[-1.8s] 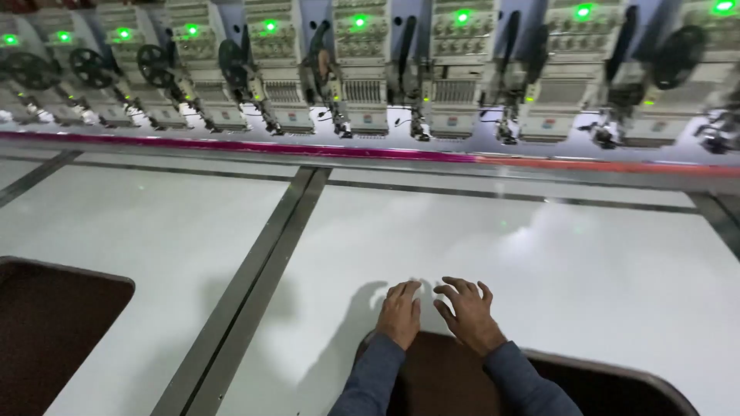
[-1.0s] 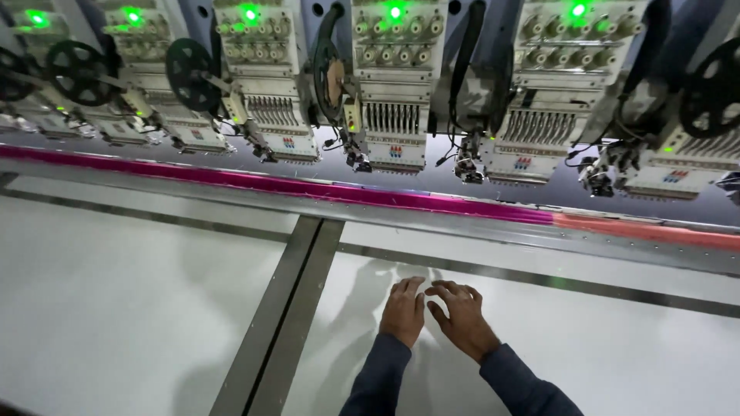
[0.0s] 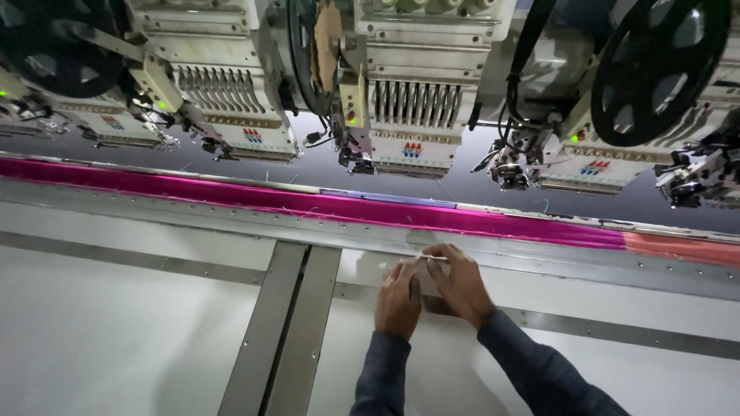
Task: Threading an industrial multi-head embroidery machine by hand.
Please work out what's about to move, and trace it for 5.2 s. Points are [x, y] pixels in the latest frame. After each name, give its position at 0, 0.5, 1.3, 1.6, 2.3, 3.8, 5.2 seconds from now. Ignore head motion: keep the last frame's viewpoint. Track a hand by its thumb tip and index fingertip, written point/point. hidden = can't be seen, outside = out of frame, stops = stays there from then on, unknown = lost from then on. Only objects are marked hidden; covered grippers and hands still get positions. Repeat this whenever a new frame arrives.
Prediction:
small thin threading hook tool: [434, 258] [426, 254] [430, 188] [430, 181] [432, 187] [430, 182] [431, 210]
left hand: [417, 278]/[424, 262] [418, 275]/[421, 256] [413, 271]/[419, 255] [413, 275]/[422, 258] [415, 278]/[423, 261] [410, 277]/[421, 262] [415, 285]/[427, 278]
right hand: [428, 262]/[423, 256] [426, 251]/[423, 243] [419, 192]/[424, 191] [426, 187]/[421, 173] [419, 186]/[443, 184] [427, 187]/[425, 181] [424, 209]/[432, 205]

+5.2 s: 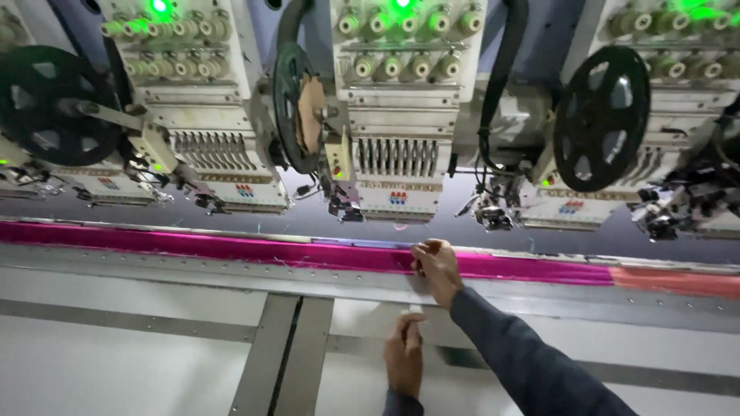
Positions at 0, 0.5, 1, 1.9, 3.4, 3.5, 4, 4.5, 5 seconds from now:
thin pale embroidery thread: [417, 240] [403, 229] [416, 246] [402, 263] [406, 241] stops
small thin threading hook tool: [423, 247] [414, 226] [428, 263] [411, 303] [415, 345] [417, 347] hidden hidden hidden
left hand: [412, 325]/[423, 318] [410, 323]/[424, 314] [405, 315]/[418, 308] [391, 312]/[407, 306] [405, 322]/[420, 325] [407, 325]/[421, 329] stops
right hand: [416, 247]/[423, 243] [410, 230]/[411, 224] [422, 264]/[418, 266] [423, 309]/[416, 306] [401, 194]/[397, 198] stops

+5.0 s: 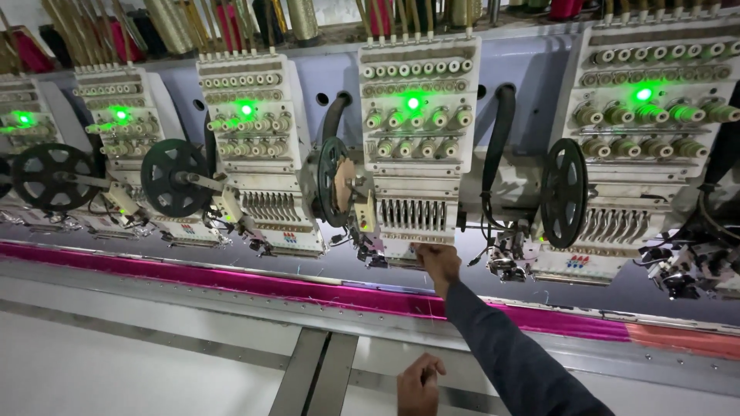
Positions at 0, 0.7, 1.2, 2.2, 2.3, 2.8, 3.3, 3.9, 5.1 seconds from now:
thin pale embroidery thread: [424, 289] [425, 291] [425, 290] [428, 288] [428, 287] [435, 308] [453, 320] [459, 313] [450, 309]
left hand: [429, 373]/[439, 377] [426, 375]/[442, 377] [430, 377]/[444, 379] [443, 381]/[456, 381] [441, 387]/[455, 382] [440, 386]/[450, 381] [450, 407]/[463, 404] outside outside/[436, 393]
right hand: [416, 248]/[415, 252] [417, 248]/[417, 250] [417, 248]/[416, 250] [425, 296]/[433, 299] [426, 304]/[427, 307] [456, 343]/[446, 343] [493, 343]/[456, 344] [473, 335]/[462, 331] [467, 334]/[458, 327]

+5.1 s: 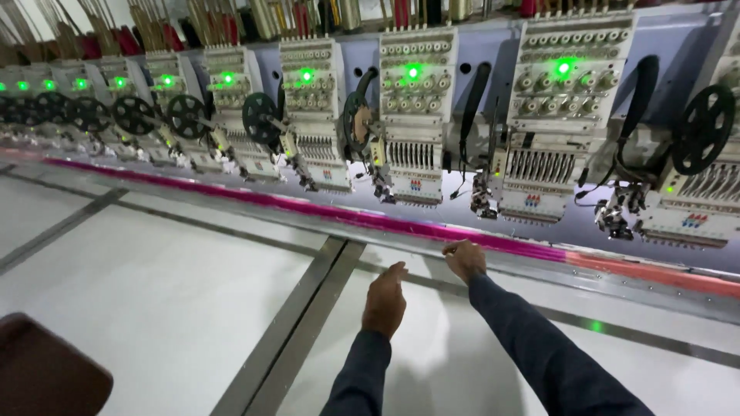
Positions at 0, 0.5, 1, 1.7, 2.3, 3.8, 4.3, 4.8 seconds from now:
thin pale embroidery thread: [438, 238] [434, 241] [442, 246] [423, 237] [431, 187] hidden hidden hidden
left hand: [397, 280]/[407, 266] [381, 244]/[391, 239] [436, 246]/[440, 249] [426, 264]/[423, 262] [422, 217]/[430, 214] [417, 217]/[420, 220] unknown
right hand: [448, 257]/[443, 253] [444, 253]/[437, 251] [453, 242]/[442, 247] [433, 239]/[431, 241] [436, 163]/[438, 166] [476, 46]/[466, 29] [471, 34]/[469, 16] [473, 17]/[461, 9]

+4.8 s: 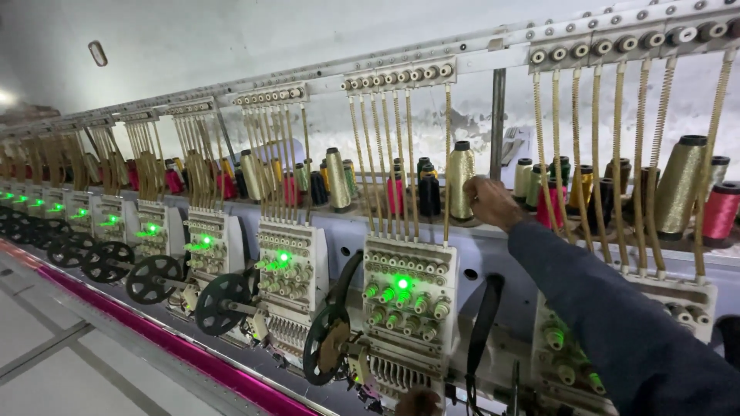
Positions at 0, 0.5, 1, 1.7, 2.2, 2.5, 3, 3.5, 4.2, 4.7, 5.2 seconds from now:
left hand: [437, 397]/[437, 396] [418, 372]/[426, 382] [440, 276]/[448, 276] [428, 229]/[442, 204] [409, 212]/[425, 188] [412, 211]/[426, 188] [418, 213]/[433, 190] [409, 214]/[417, 199] [394, 255]/[403, 231] [403, 261]/[408, 231] [396, 318]/[406, 276]
right hand: [478, 202]/[464, 192] [459, 194]/[452, 185] [453, 182]/[452, 175] [452, 139]/[445, 136] [434, 137]/[438, 126] [431, 124]/[437, 116] [442, 108]/[441, 104] [463, 72]/[449, 58] [447, 168]/[433, 160] [438, 213]/[433, 184] [434, 298]/[432, 263]

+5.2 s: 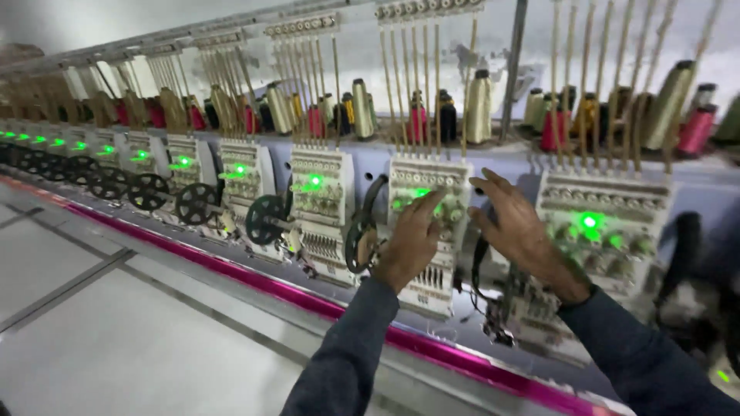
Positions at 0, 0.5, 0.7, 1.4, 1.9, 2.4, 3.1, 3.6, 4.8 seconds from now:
thin pale embroidery thread: hidden [445, 381] [445, 381] hidden hidden [441, 334] [443, 337] [434, 341] [428, 359]
left hand: [437, 224]/[447, 191] [442, 291]/[454, 251] [446, 321]/[454, 280] [458, 389]/[457, 351] [444, 353]/[443, 334] [428, 329]/[425, 322] [433, 363]/[445, 360] [418, 363]/[427, 364] outside
right hand: [471, 207]/[469, 179] [524, 315]/[518, 276] [498, 327]/[493, 290] [478, 380]/[470, 353] [470, 356]/[460, 341] [454, 357]/[448, 349] [440, 346]/[434, 343] [427, 409]/[419, 413] [438, 389]/[428, 391]

